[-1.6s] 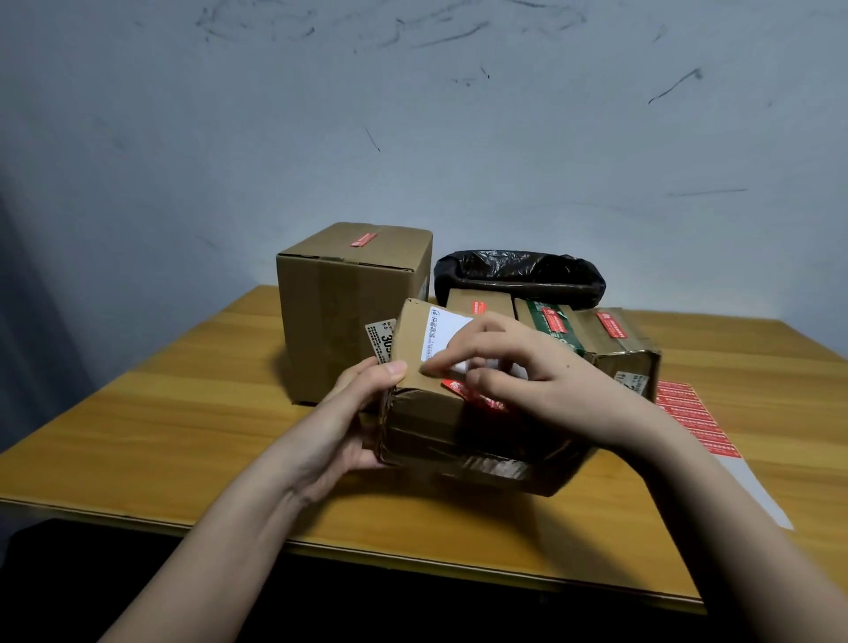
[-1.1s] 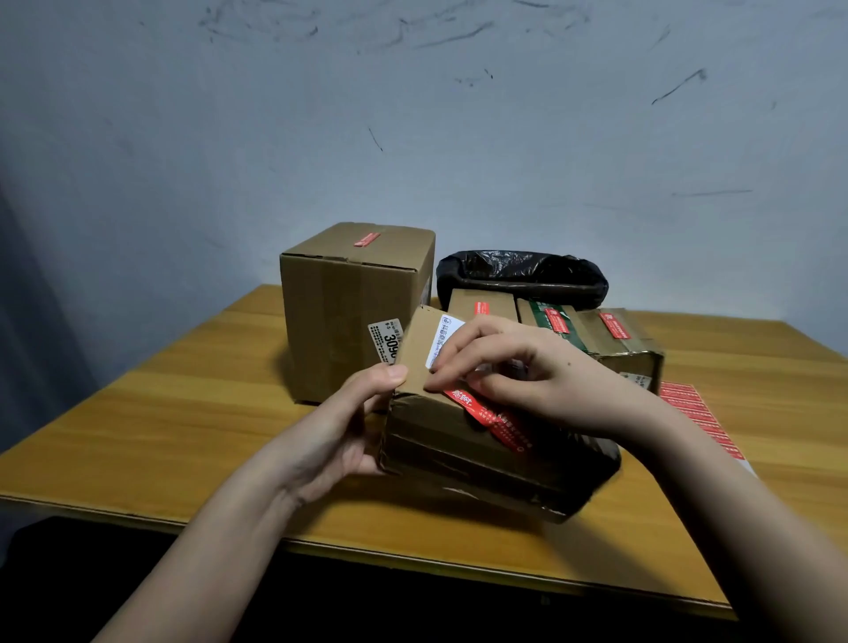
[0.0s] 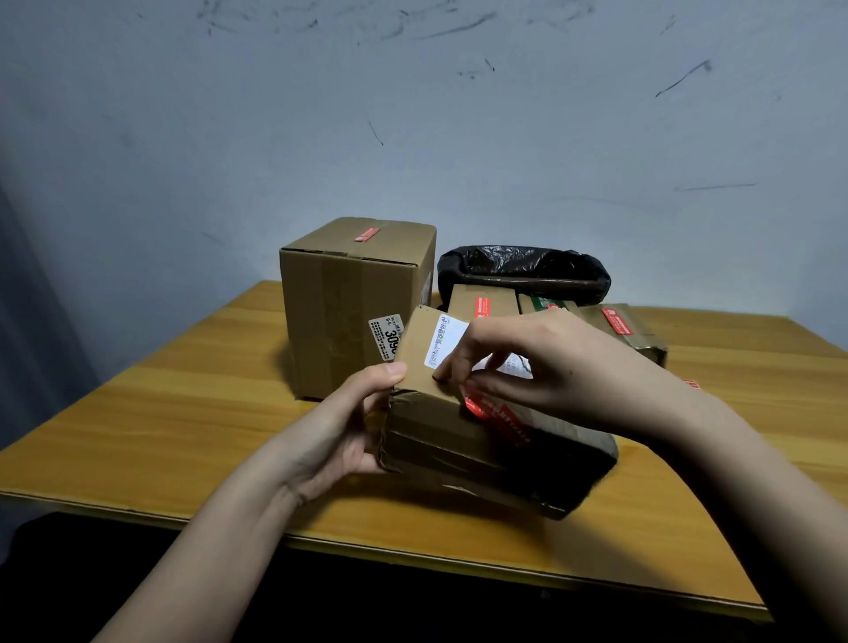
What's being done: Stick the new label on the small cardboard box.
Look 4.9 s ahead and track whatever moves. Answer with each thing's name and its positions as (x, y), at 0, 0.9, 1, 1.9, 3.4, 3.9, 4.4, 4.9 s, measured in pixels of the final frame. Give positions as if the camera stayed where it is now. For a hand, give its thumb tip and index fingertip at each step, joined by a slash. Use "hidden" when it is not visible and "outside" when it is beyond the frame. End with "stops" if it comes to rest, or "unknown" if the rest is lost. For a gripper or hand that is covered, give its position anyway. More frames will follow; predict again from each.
small cardboard box: (493, 427) (489, 427) (490, 428) (483, 424) (472, 416) (474, 438) (479, 446) (475, 451)
creased red sticker label: (493, 415) (492, 404) (492, 403) (483, 394) (503, 392) (489, 383) (509, 357) (517, 352)
left hand: (406, 377)/(431, 371) (407, 375)/(428, 367) (406, 370)/(426, 363) (398, 370)/(422, 375) (394, 365)/(406, 381) (402, 386)/(411, 391) (400, 403)/(413, 399) (388, 404)/(413, 408)
right hand: (468, 376)/(457, 379) (474, 373)/(437, 321) (472, 373)/(438, 321) (507, 346)/(470, 333) (504, 379)/(503, 378) (489, 376)/(490, 364) (510, 355)/(511, 346) (514, 351)/(519, 340)

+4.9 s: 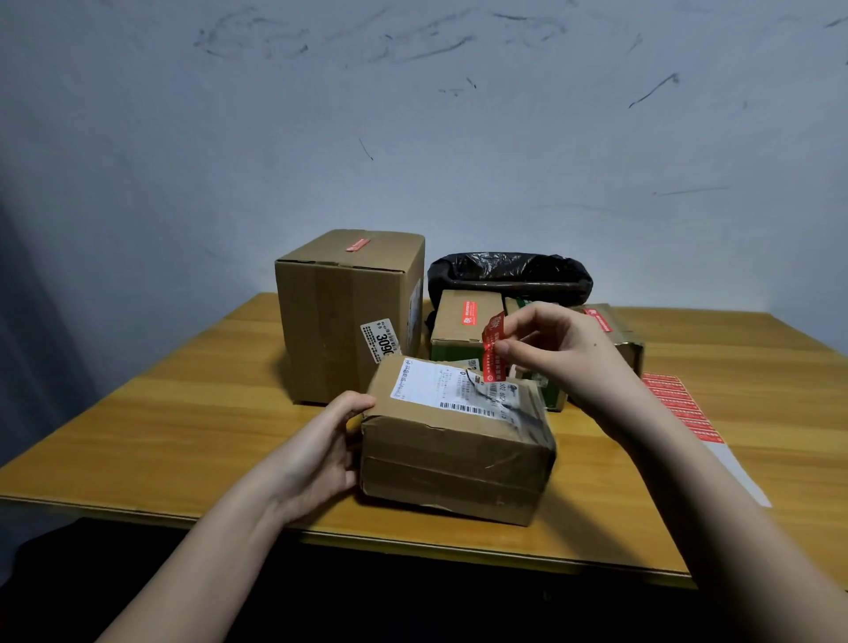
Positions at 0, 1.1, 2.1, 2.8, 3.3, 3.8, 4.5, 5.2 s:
small cardboard box: (457, 440) (471, 449) (471, 451) (473, 447) (476, 445) (473, 428) (475, 426) (467, 428)
creased red sticker label: (494, 349) (466, 361) (453, 353) (464, 354) (478, 312) (505, 310) (501, 321) (496, 294)
left hand: (378, 401)/(402, 406) (392, 414)/(434, 422) (436, 353)/(436, 347) (417, 453)/(412, 372) (404, 384)/(416, 391) (412, 360)/(402, 411) (412, 361)/(402, 403) (490, 297)/(489, 289)
right hand: (492, 347)/(495, 337) (466, 361)/(469, 353) (453, 354)/(454, 344) (466, 356)/(467, 347) (480, 312)/(485, 303) (506, 310)/(511, 301) (502, 320)/(503, 313) (506, 281)/(499, 286)

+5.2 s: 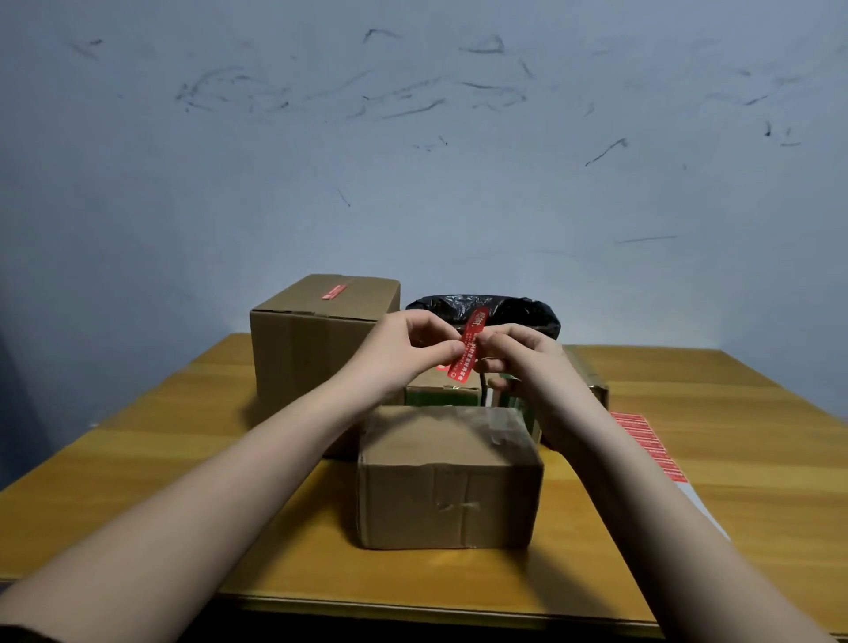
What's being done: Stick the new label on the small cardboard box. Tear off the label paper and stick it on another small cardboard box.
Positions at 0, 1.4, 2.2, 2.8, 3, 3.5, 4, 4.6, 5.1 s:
creased red sticker label: (468, 346) (513, 275) (510, 278) (500, 282) (501, 283) (490, 298) (490, 314) (486, 317) hidden
left hand: (462, 348)/(461, 341) (508, 286)/(509, 276) (510, 275)/(506, 270) (498, 280)/(490, 270) (503, 284)/(498, 284) (495, 297)/(489, 291) (484, 309)/(489, 309) (476, 307)/(482, 307) (472, 314)/(471, 318)
right hand: (476, 333)/(470, 338) (509, 284)/(506, 255) (513, 269)/(509, 270) (504, 277)/(500, 281) (504, 280)/(499, 281) (490, 294)/(486, 293) (494, 309)/(489, 312) (489, 316)/(488, 315) (506, 313)/(484, 318)

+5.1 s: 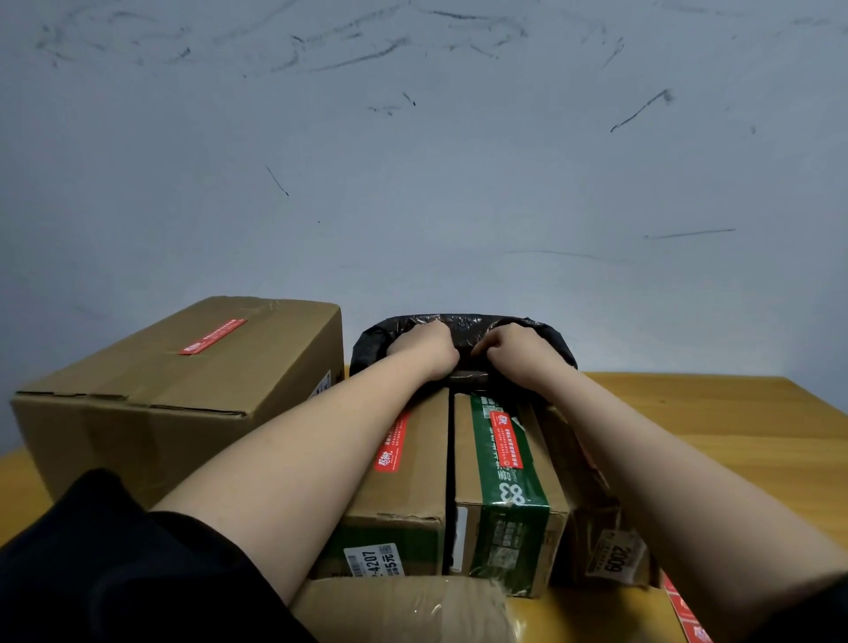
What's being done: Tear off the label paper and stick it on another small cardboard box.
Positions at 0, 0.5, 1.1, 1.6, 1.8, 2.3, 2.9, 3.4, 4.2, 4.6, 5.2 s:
sheet of red labels: (684, 615) (684, 615) (684, 615) (684, 615) (684, 615) outside outside outside outside outside outside
left hand: (448, 350)/(449, 352) (503, 333)/(503, 335) (755, 496)/(741, 433) (718, 642)/(702, 586) outside outside outside outside outside outside outside/(757, 639)
right hand: (497, 348)/(467, 355) (532, 342)/(518, 343) (709, 532)/(723, 560) outside/(704, 588) outside/(716, 610) outside/(783, 607) outside/(794, 630) outside/(792, 618) outside outside outside

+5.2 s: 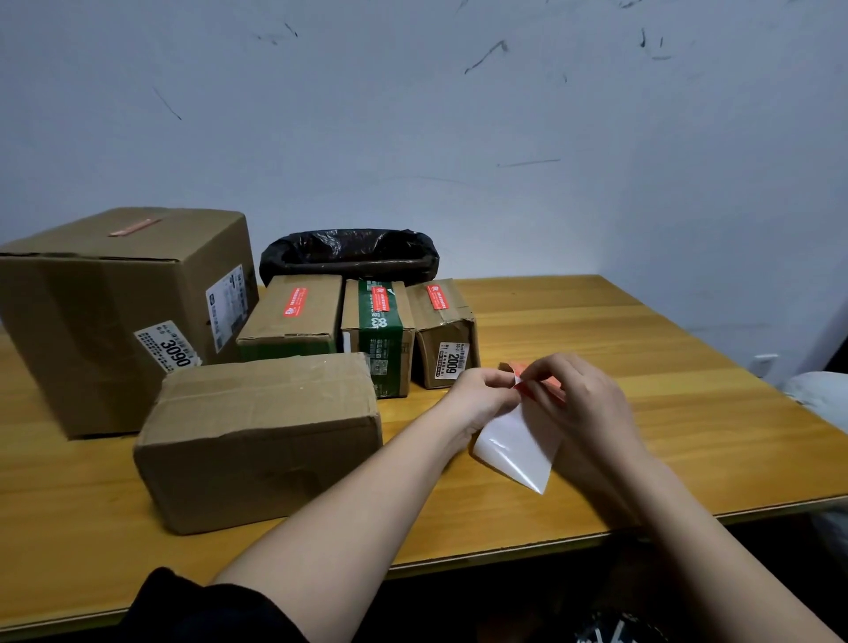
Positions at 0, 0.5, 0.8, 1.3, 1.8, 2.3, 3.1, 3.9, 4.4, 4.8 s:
red sticker label: (534, 386) (543, 387) (574, 355) (585, 358) (534, 343) (398, 285) (260, 332) (260, 382) stops
sheet of red labels: (518, 435) (517, 431) (527, 422) (550, 427) (530, 426) stops
left hand: (516, 399)/(519, 383) (508, 410)/(520, 393) (502, 405)/(500, 381) (515, 413)/(514, 401) (536, 319)/(521, 313) (371, 261)/(368, 273) (227, 309)/(216, 335) (230, 358)/(204, 377) (232, 360)/(204, 377) (216, 371)/(241, 333)
right hand: (527, 387)/(533, 380) (544, 373)/(547, 372) (588, 348)/(591, 345) (595, 333)/(601, 331) (536, 323)/(533, 317) (388, 271)/(378, 237) (282, 319)/(308, 340) (272, 355)/(303, 363) (267, 355)/(300, 354) (282, 371)/(293, 343)

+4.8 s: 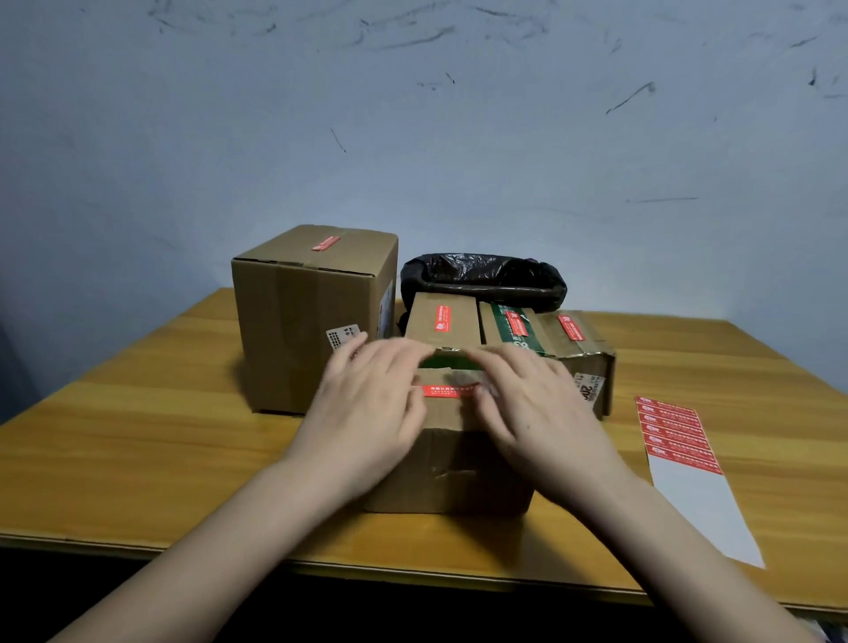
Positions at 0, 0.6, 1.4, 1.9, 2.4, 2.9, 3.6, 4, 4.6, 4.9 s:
small cardboard box: (447, 441) (447, 441) (447, 441) (441, 442) (425, 421) (223, 392) (111, 334) (189, 323) (209, 327) (214, 334)
left hand: (424, 374)/(433, 344) (427, 436)/(417, 391) (423, 430)/(407, 365) (359, 387)/(394, 397) (361, 478)/(324, 362) (140, 477)/(89, 352) (119, 346)/(3, 339) (205, 324)/(119, 327) (240, 336)/(157, 341) (250, 347)/(161, 348)
right hand: (474, 382)/(469, 357) (461, 443)/(476, 393) (479, 426)/(477, 354) (512, 390)/(516, 387) (506, 360)/(501, 348) (321, 275)/(305, 284) (271, 288)/(295, 235) (302, 295)/(331, 245) (322, 304)/(339, 249) (324, 304)/(339, 251)

